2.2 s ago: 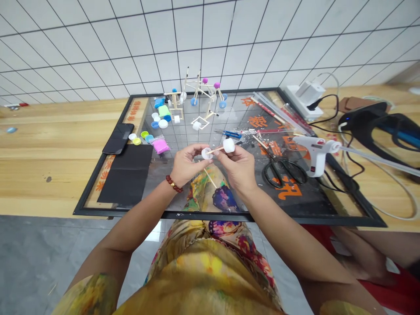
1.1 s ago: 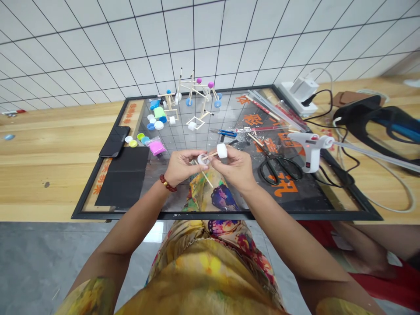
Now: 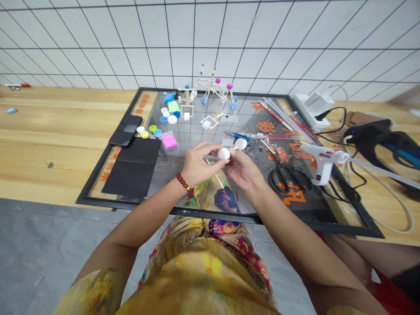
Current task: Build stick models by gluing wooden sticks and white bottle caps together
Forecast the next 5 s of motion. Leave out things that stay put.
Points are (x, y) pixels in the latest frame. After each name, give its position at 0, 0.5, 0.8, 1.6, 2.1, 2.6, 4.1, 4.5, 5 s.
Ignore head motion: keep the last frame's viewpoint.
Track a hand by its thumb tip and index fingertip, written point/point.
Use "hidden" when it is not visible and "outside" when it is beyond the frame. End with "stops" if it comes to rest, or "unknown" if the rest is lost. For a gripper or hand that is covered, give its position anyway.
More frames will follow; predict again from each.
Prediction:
wooden stick axle with two white bottle caps: (232, 149) (225, 140) (225, 143) (227, 149) (229, 148) (229, 148) (220, 153) (207, 153) (210, 158)
left hand: (227, 161)/(226, 149) (217, 147)/(214, 139) (216, 147)/(214, 141) (218, 153)/(215, 142) (218, 154)/(215, 141) (220, 156)/(220, 143) (218, 153)/(219, 155) (207, 153)/(208, 156) (202, 171)/(211, 141)
right hand: (227, 150)/(229, 153) (233, 152)/(240, 139) (234, 154)/(248, 133) (235, 153)/(240, 144) (236, 155)/(240, 143) (236, 152)/(236, 140) (225, 159)/(226, 147) (270, 146)/(268, 131) (230, 155)/(231, 145)

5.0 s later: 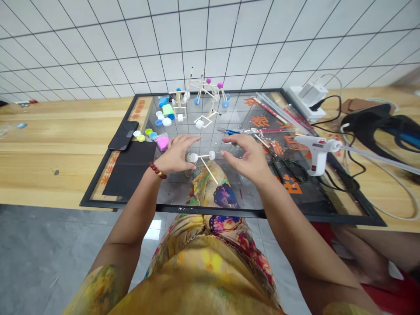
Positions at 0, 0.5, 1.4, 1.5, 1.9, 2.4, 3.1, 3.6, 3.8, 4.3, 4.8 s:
left hand: (197, 170)/(203, 140) (193, 161)/(198, 154) (208, 156)/(210, 148) (207, 156)/(210, 147) (210, 157)/(209, 149) (211, 157)/(210, 151) (211, 160)/(212, 152) stops
right hand: (220, 152)/(220, 143) (204, 161)/(202, 158) (213, 152)/(210, 154) (213, 151)/(210, 154) (214, 151)/(210, 154) (215, 152)/(211, 155) (215, 152)/(211, 157) stops

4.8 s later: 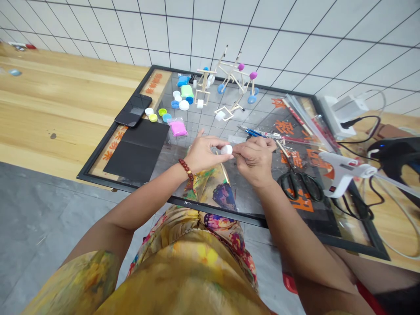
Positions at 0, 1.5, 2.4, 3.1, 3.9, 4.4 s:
wooden stick axle with two white bottle caps: (226, 151) (227, 149) (240, 139) (235, 146) (228, 144) (233, 145)
left hand: (229, 158)/(231, 148) (225, 154)/(229, 145) (219, 144)/(221, 135) (216, 153)/(220, 136) (205, 147)/(214, 128) (205, 141)/(217, 122)
right hand: (234, 151)/(229, 155) (236, 148)/(229, 151) (233, 154)/(241, 127) (230, 154)/(232, 144) (225, 153)/(228, 140) (243, 145)/(245, 136)

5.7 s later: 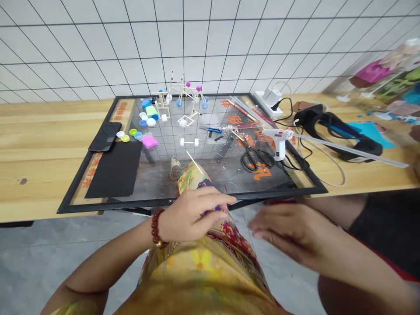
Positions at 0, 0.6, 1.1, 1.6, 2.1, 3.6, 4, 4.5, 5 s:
longer wooden stick: (195, 163) (195, 163) (195, 163) (195, 163) (195, 163) (195, 163) (192, 159) (203, 156) (208, 154)
left hand: (221, 211)/(235, 201) (201, 153)/(213, 136) (192, 142)/(200, 128) (174, 135)/(175, 116) (181, 149)/(184, 126) (187, 148)/(183, 128) (179, 148)/(176, 130) stops

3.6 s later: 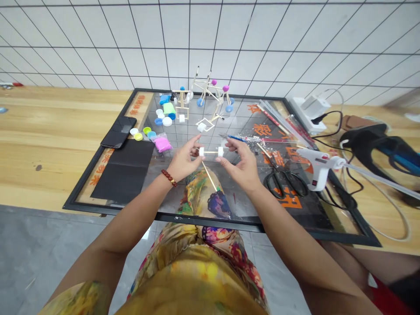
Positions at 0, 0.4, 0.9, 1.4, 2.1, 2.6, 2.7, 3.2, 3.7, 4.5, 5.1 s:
wooden stick axle with two white bottle caps: (211, 152) (201, 150) stops
longer wooden stick: (209, 176) (207, 173) (221, 171) (227, 169) stops
shorter wooden stick: (264, 151) (264, 151) (264, 151) (264, 151) (264, 151) (265, 146) (265, 145) (266, 140) (281, 160) (272, 140) (239, 146)
left hand: (203, 157)/(202, 134) (193, 155)/(192, 134) (195, 157)/(194, 136) (195, 157)/(195, 136) (197, 156)/(194, 135) (199, 158)/(195, 135) (199, 158)/(195, 134) (199, 153)/(199, 130) (206, 161)/(218, 158) (205, 160)/(216, 157) (196, 149)/(202, 138)
right hand: (218, 157)/(224, 147) (207, 176)/(215, 178) (219, 169)/(226, 175) (226, 166)/(230, 173) (213, 179)/(212, 179) (266, 146)/(266, 146) (265, 147)/(265, 146) (266, 147)/(263, 145) (283, 165)/(282, 170) (277, 137)/(277, 137) (245, 147)/(248, 148)

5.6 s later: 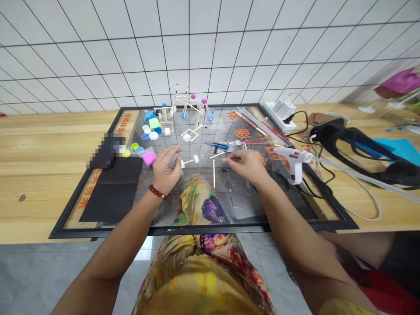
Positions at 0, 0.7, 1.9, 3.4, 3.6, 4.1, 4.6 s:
longer wooden stick: (214, 173) (223, 174) (204, 153) (227, 91) (226, 83) (214, 139) (210, 139)
left hand: (179, 158)/(182, 147) (206, 175)/(210, 174) (208, 169)/(214, 172) (215, 183)/(222, 181) (221, 198)/(232, 196) (181, 156)/(182, 144) (187, 170)/(186, 147)
right hand: (224, 159)/(227, 162) (219, 176)/(225, 178) (226, 157)/(234, 169) (225, 96)/(225, 98) (227, 94)/(226, 96) (220, 145)/(219, 146) (215, 145)/(215, 147)

